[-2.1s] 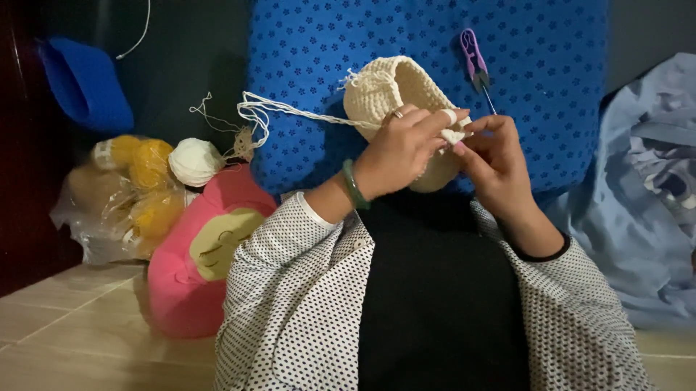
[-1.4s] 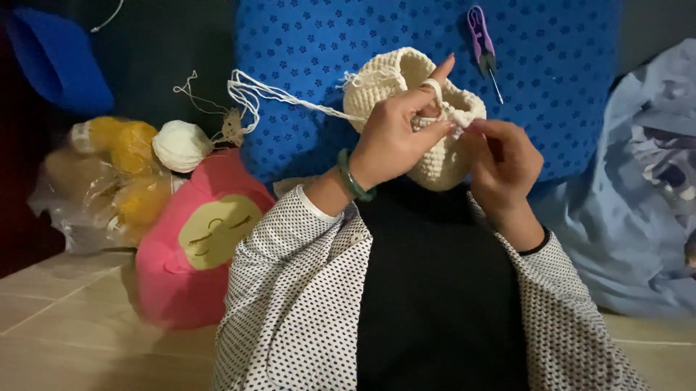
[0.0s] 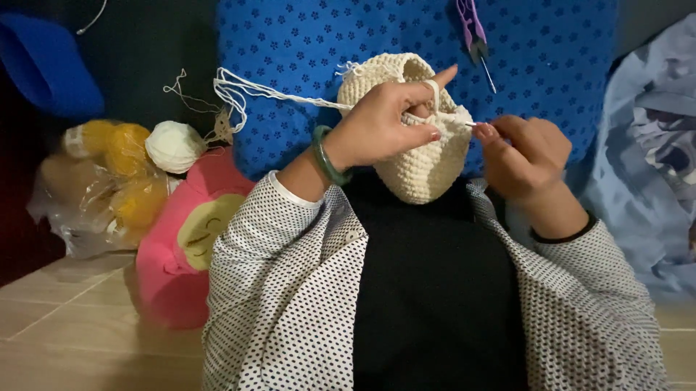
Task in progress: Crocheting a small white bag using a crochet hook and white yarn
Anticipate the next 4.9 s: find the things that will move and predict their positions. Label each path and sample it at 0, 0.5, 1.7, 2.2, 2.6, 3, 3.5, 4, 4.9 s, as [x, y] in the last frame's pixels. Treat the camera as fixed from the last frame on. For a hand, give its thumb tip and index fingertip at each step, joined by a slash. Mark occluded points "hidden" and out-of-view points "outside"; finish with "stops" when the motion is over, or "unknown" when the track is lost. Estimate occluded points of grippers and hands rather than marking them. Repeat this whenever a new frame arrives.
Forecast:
pink-handled crochet hook: [476, 125] [480, 132] [474, 140] [455, 115] [459, 125] [446, 119] [462, 116] [461, 120] [464, 129]
left hand: [433, 137]/[404, 125] [429, 143]/[404, 122] [433, 148]/[404, 132] [427, 129]/[402, 119] [427, 143]/[430, 121] [436, 142]/[430, 127] [450, 125]/[462, 73] [443, 122]/[429, 129] [438, 129]/[431, 135]
right hand: [483, 123]/[479, 126] [481, 125]/[499, 145] [473, 152]/[486, 148] [468, 130]/[452, 105] [463, 136]/[456, 115] [464, 134]/[448, 117] [458, 119]/[453, 103] [455, 124]/[464, 114] [469, 126]/[462, 123]

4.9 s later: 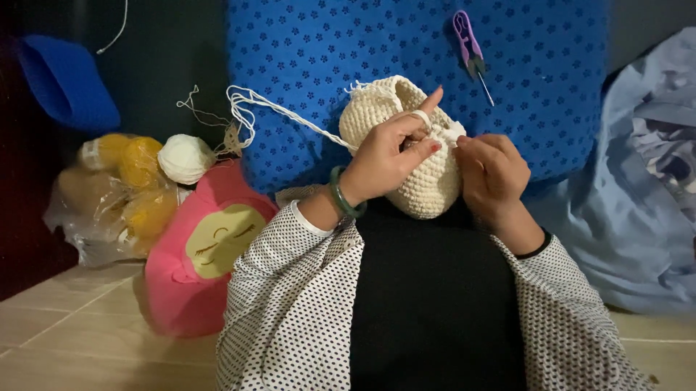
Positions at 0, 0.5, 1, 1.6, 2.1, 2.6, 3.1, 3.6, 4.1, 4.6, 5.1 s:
cream crocheted bag: [405, 146] [404, 148] [407, 151] [408, 152] [410, 152] [411, 151] [409, 146] [407, 147] [402, 146] [409, 163] [415, 160]
pink-handled crochet hook: [461, 142] [464, 146] [472, 148] [476, 148] [479, 151] [482, 155] [471, 141] [454, 138] [444, 130] [452, 139] [464, 133]
white yarn strand: [291, 115] [288, 117] [289, 117] [286, 115] [288, 114] [290, 118] [284, 115] [272, 110] [285, 112] [290, 112] [293, 113]
left hand: [435, 143]/[428, 148] [437, 152]/[417, 157] [433, 159]/[421, 159] [434, 160]/[415, 158] [435, 163]/[420, 161] [436, 158]/[464, 141] [421, 148]/[425, 150] [425, 146]/[399, 141] [434, 146]/[425, 135] [437, 146]/[408, 143] [451, 143]/[429, 149]
right hand: [466, 139]/[459, 137] [467, 141]/[457, 143] [492, 146]/[467, 147] [485, 145]/[482, 150] [488, 149]/[490, 150] [490, 164]/[490, 151] [460, 143]/[463, 111] [454, 144]/[445, 108] [458, 140]/[443, 121] [462, 143]/[452, 125] [463, 133]/[464, 113]

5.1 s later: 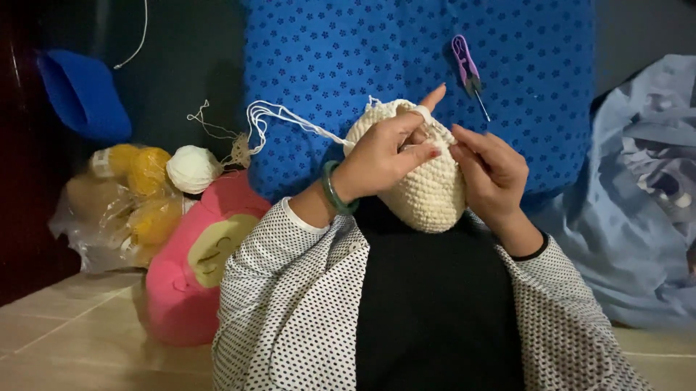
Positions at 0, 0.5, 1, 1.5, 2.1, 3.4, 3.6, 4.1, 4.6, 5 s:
cream crocheted bag: [411, 167] [410, 168] [410, 176] [410, 180] [412, 183] [410, 188] [411, 190] [413, 193] [411, 190] [423, 166]
pink-handled crochet hook: [457, 146] [460, 144] [462, 141] [465, 143] [471, 147] [478, 156] [482, 162] [483, 166] [487, 161] [481, 151]
left hand: [444, 152]/[424, 158] [442, 148]/[442, 136] [438, 142]/[438, 115] [433, 153]/[434, 149] [432, 152]/[437, 160] [435, 166]/[427, 169] [436, 168]/[418, 172] [438, 171]/[418, 175] [436, 166]/[421, 169] [438, 160]/[417, 152]
right hand: [456, 146]/[457, 127] [458, 144]/[466, 139] [459, 146]/[467, 132] [460, 143]/[466, 137] [469, 144]/[463, 144] [490, 152]/[478, 154] [488, 156]/[488, 166] [484, 164]/[494, 169] [488, 162]/[507, 174] [479, 143]/[494, 170]

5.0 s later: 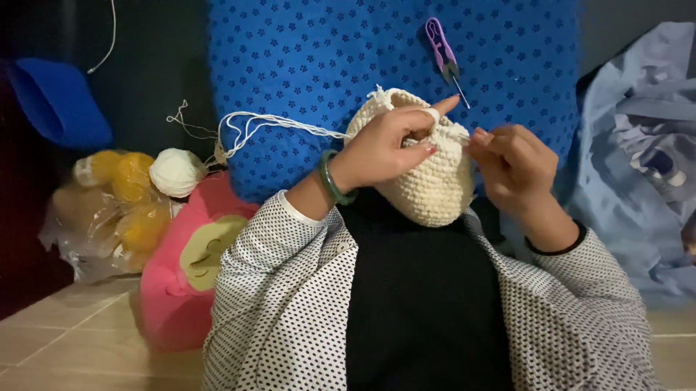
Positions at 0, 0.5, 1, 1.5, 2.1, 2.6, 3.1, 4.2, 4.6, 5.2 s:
cream crocheted bag: [413, 159] [408, 162] [403, 163] [398, 166] [401, 166] [407, 147] [397, 173] [406, 110] [409, 103] [422, 110]
pink-handled crochet hook: [474, 139] [471, 142] [471, 142] [475, 147] [476, 157] [449, 135] [447, 144] [467, 88] [467, 87] [478, 92]
white yarn strand: [285, 122] [282, 121] [281, 121] [279, 120] [284, 118] [281, 124] [239, 128] [297, 145] [292, 63] [279, 97]
left hand: [429, 150]/[406, 145] [441, 155]/[427, 150] [439, 153]/[421, 151] [432, 162]/[411, 153] [432, 168]/[417, 161] [428, 162]/[416, 151] [378, 146]/[426, 117] [372, 89]/[371, 100] [275, 70]/[289, 63] [439, 124]/[463, 36]
right hand: [471, 131]/[488, 159] [471, 139]/[482, 158] [474, 139]/[476, 147] [478, 140]/[501, 161] [480, 155]/[495, 162] [458, 155]/[445, 131] [454, 148]/[439, 138] [473, 100]/[465, 87] [478, 103]/[469, 87] [479, 116]/[474, 86]

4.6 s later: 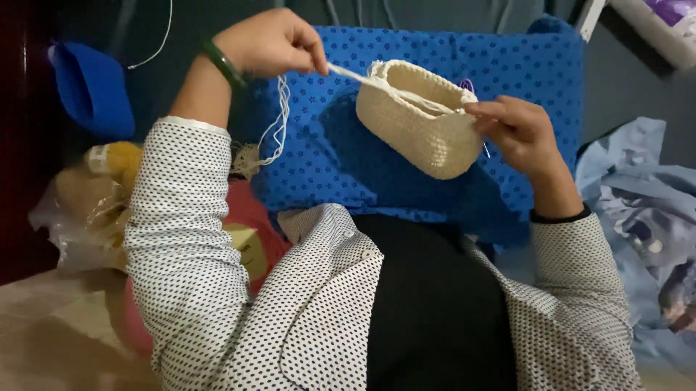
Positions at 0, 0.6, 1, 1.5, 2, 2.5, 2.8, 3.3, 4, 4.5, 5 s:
cream crocheted bag: [420, 119] [430, 124] [428, 121] [411, 122] [412, 123] [413, 120] [414, 124] [411, 128] [403, 130] [399, 133] [406, 132]
pink-handled crochet hook: [470, 112] [479, 115] [479, 112] [463, 128] [450, 126] [463, 133] [467, 138] [466, 140] [470, 154] [466, 163] [459, 169]
white yarn strand: [328, 68] [313, 92] [295, 114] [312, 112] [313, 112] [321, 111] [317, 108] [315, 109] [314, 105] stops
left hand: [313, 71]/[325, 69] [444, 138]/[472, 65] [408, 112]/[463, 103] [446, 134]/[448, 103] [449, 143]/[454, 112] [452, 137]/[451, 114] [452, 131]/[449, 123] [443, 146]/[440, 115] [433, 158]/[443, 147] [424, 162]/[420, 162] [425, 159]/[435, 152]
right hand: [478, 128]/[472, 110] [478, 136]/[476, 109] [477, 127]/[474, 100] [461, 135]/[456, 111] [459, 140]/[451, 123] [462, 142]/[463, 123] [469, 139]/[469, 145] [466, 137]/[469, 146] [480, 149]/[479, 163] [472, 159]/[478, 173] [461, 176]/[464, 166]

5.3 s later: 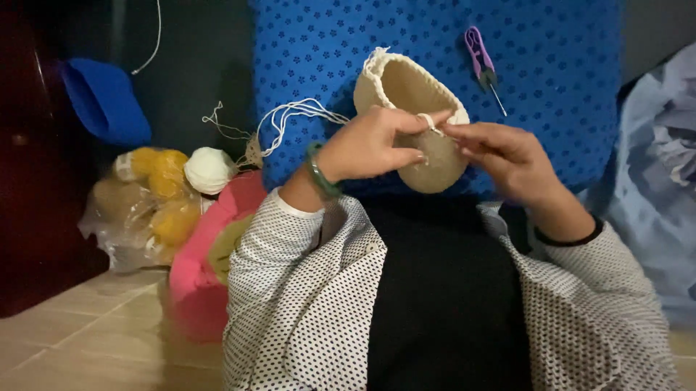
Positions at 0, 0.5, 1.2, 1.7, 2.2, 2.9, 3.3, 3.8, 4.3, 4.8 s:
cream crocheted bag: [413, 122] [416, 127] [410, 128] [407, 130] [395, 142] [423, 145] [437, 123] [452, 131] [432, 124] [429, 149]
pink-handled crochet hook: [455, 138] [459, 131] [461, 135] [462, 141] [463, 157] [485, 151] [499, 113] [499, 100] [491, 132] [493, 149]
white yarn strand: [304, 109] [302, 114] [308, 136] [305, 136] [299, 141] [313, 155] [310, 155] [315, 150] [300, 145] [270, 159]
left hand: [422, 163]/[438, 130] [436, 146]/[449, 120] [439, 144]/[421, 148] [428, 153]/[414, 156] [421, 161]/[400, 157] [425, 175]/[447, 144] [426, 144]/[447, 77] [431, 148]/[444, 68] [405, 117]/[453, 66] [396, 143]/[450, 117]
right hand: [464, 154]/[450, 131] [465, 144]/[452, 120] [456, 141]/[466, 131] [463, 136]/[468, 145] [468, 156]/[470, 162] [474, 169]/[465, 160] [496, 121]/[489, 95] [481, 124]/[507, 88] [477, 157]/[466, 128] [481, 170]/[473, 154]

